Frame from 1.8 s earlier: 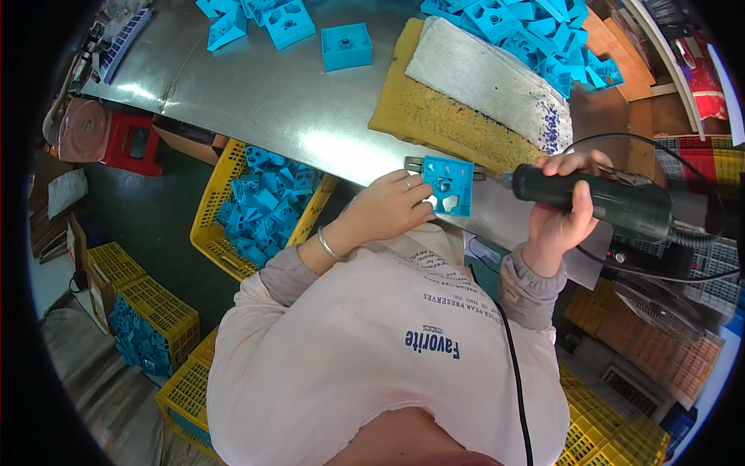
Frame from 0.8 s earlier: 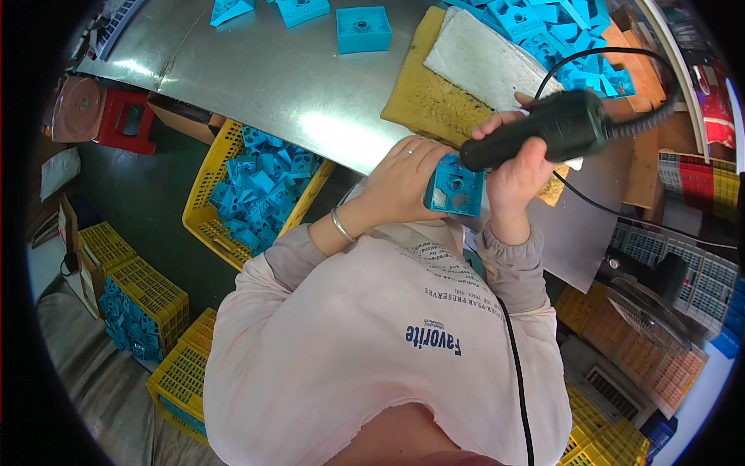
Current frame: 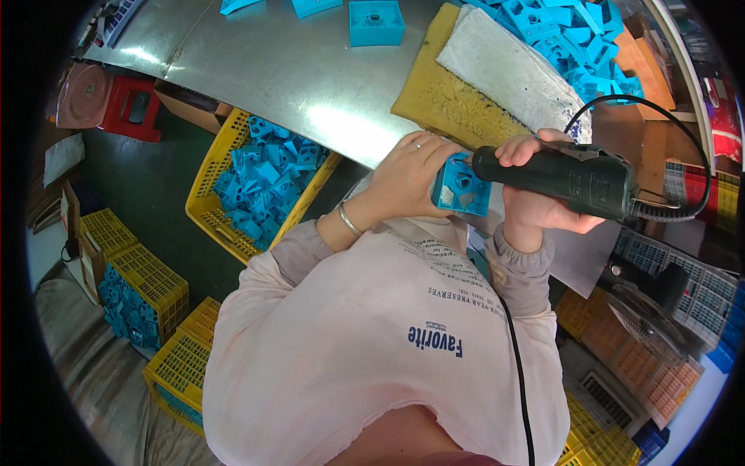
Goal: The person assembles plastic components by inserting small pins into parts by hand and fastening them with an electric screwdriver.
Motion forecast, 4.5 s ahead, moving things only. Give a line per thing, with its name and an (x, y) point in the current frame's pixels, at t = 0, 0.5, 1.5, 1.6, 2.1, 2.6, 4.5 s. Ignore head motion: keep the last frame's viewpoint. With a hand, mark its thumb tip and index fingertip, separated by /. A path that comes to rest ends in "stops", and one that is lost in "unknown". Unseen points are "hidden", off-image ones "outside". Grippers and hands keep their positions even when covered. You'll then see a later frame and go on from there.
dark green electric screwdriver: (556, 177) (543, 156) (573, 173) (571, 174) (575, 185) (565, 160) (585, 188)
right hand: (609, 229)/(546, 127) (607, 212)/(516, 117) (620, 228)/(565, 122) (617, 228)/(565, 125) (617, 242)/(569, 134) (621, 212)/(541, 120) (622, 240)/(583, 140)

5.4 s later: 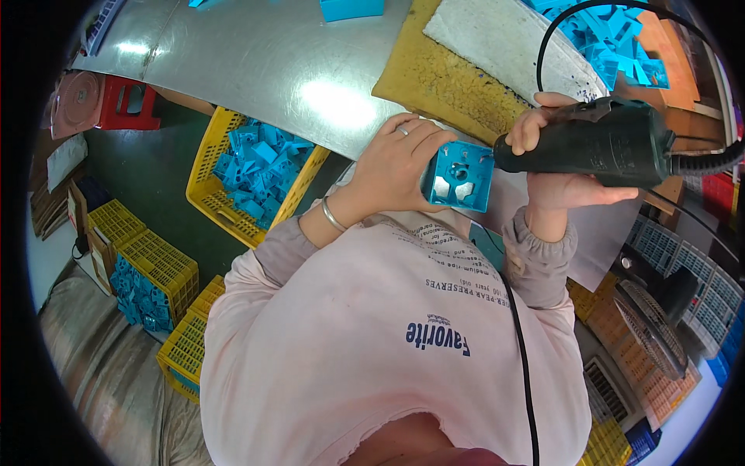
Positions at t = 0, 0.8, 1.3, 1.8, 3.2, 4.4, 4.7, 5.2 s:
dark green electric screwdriver: (584, 144) outside (613, 322) (596, 310) (627, 305) (628, 312) (641, 316) (621, 235)
blue plastic housing: (461, 176) (464, 172) (320, 62) (319, 50) (264, 48) stops
blue plastic housing: hidden outside outside outside outside (315, 38) (347, 70) (388, 70)
left hand: (447, 193)/(455, 139) (420, 201)/(430, 187) (253, 52)/(281, 71) (256, 40)/(274, 68) outside outside/(341, 22) (380, 12)/(355, 50) (449, 36)/(407, 16)
right hand: (637, 216)/(547, 93) (643, 275)/(652, 161) (627, 209)/(605, 121) (581, 126)/(582, 116) (587, 134)/(596, 116) (604, 154)/(602, 134) (642, 204)/(636, 175) (632, 219)/(621, 195)

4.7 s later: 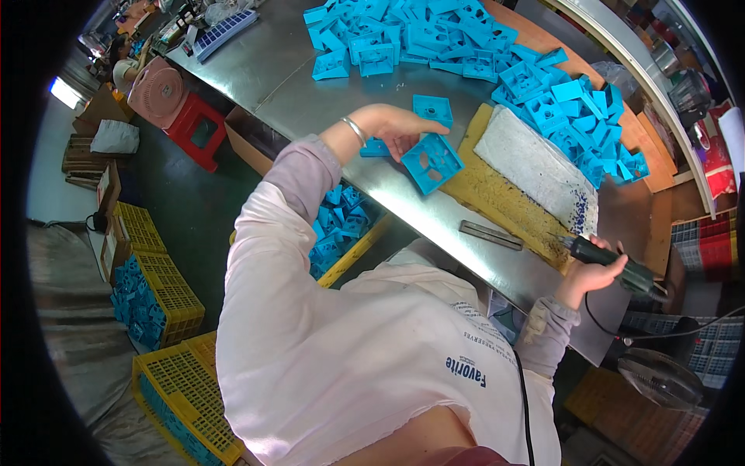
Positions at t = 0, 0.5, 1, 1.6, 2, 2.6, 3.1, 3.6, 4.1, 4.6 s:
dark green electric screwdriver: (615, 266) (610, 281) (607, 273) (601, 255) stops
blue plastic housing: (432, 163) (458, 166) (458, 166) (458, 166) (458, 166) (458, 166) (477, 195) (470, 212) (456, 169) (452, 161)
left hand: (449, 132)/(425, 157) (487, 155)/(461, 138) (399, 81)/(399, 77) (444, 103)/(444, 103) (483, 190)/(489, 195) (465, 202)/(460, 171) (460, 220)/(471, 149) (459, 243)/(493, 163) (449, 195)/(452, 140) (435, 137)/(423, 113)
right hand: (624, 258)/(618, 240) (627, 290)/(615, 274) (618, 288)/(611, 272) (618, 245)/(608, 230) (497, 203)/(501, 193) (495, 203)/(499, 199) (478, 216)/(483, 207) (468, 240)/(467, 224) (506, 212)/(505, 200) (508, 209)/(508, 201)

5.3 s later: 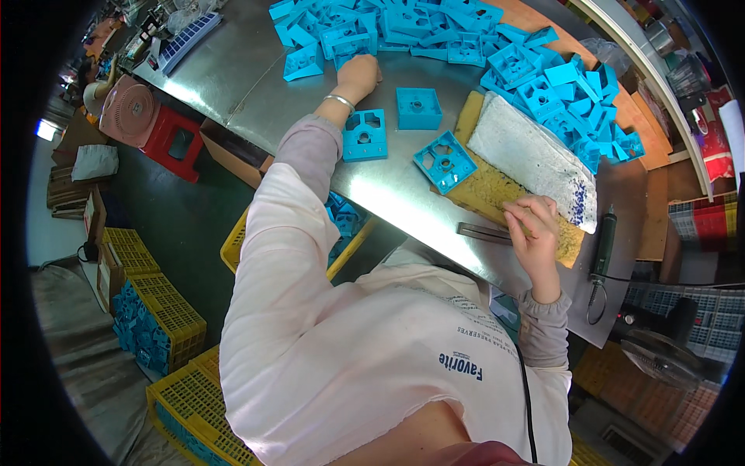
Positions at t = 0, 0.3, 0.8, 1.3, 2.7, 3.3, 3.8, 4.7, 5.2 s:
blue plastic housing: (445, 162) (445, 162) (445, 162) (445, 162) (482, 208) (487, 220) (494, 204) (463, 192) (275, 171)
left hand: (378, 76)/(377, 74) (455, 140)/(452, 132) (469, 218)/(482, 205) (454, 198)/(437, 146) (472, 240)/(469, 174) (469, 245)/(491, 229) (475, 246)/(491, 239) (449, 236)/(462, 222) (289, 200)/(274, 200)
right hand: (511, 213)/(511, 207) (498, 197)/(498, 191) (483, 212)/(481, 210) (483, 209)/(484, 207) (514, 233)/(511, 224) (512, 217)/(519, 184) (511, 215)/(535, 171) (482, 205)/(498, 170) (380, 154)/(371, 107)

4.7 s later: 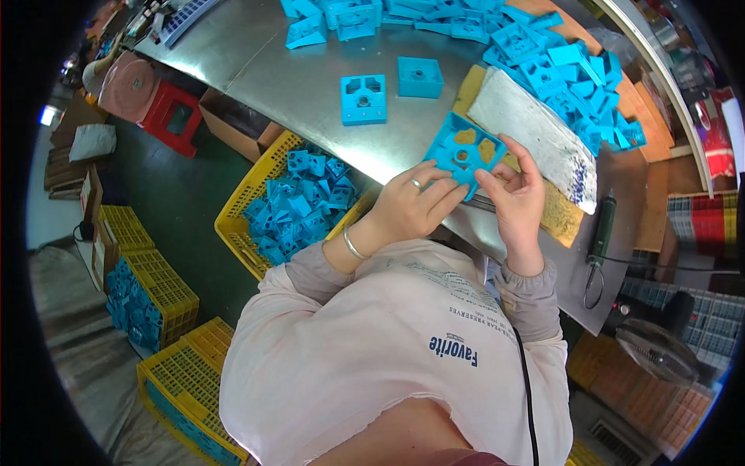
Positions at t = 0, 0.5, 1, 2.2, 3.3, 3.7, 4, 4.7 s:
blue plastic housing: (463, 155) (270, 130) (207, 146) (252, 143) (296, 133) (323, 121) (330, 125) (348, 127)
left hand: (448, 201)/(462, 187) (285, 160)/(271, 159) (226, 173)/(208, 175) (265, 171)/(250, 169) (305, 161)/(291, 153) (325, 147)/(311, 135) (331, 149)/(319, 137) (351, 152)/(337, 141)
right hand: (483, 170)/(499, 137) (380, 121)/(373, 73) (307, 149)/(299, 105) (341, 69)/(355, 44) (418, 99)/(420, 98) (423, 106)/(427, 103) (426, 106)/(426, 107) (393, 138)/(395, 134)

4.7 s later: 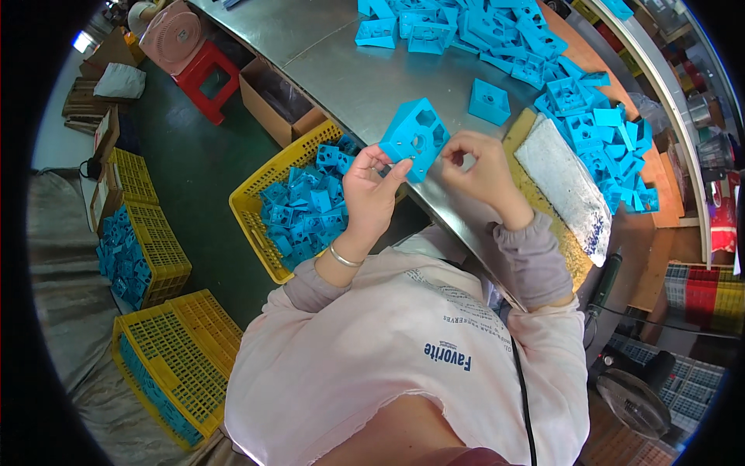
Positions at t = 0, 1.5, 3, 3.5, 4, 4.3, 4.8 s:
blue plastic housing: (416, 139) (479, 158) (476, 165) (474, 163) (459, 155) (422, 138) (378, 127)
left hand: (410, 163)/(397, 149) (466, 203)/(460, 191) (465, 213)/(456, 200) (463, 209)/(456, 196) (451, 200)/(444, 186) (422, 179)/(412, 165) (388, 159)/(379, 150)
right hand: (448, 159)/(451, 156) (476, 203)/(480, 194) (474, 211)/(481, 218) (470, 217)/(479, 212) (455, 209)/(465, 209) (449, 179)/(455, 178) (467, 124)/(467, 123)

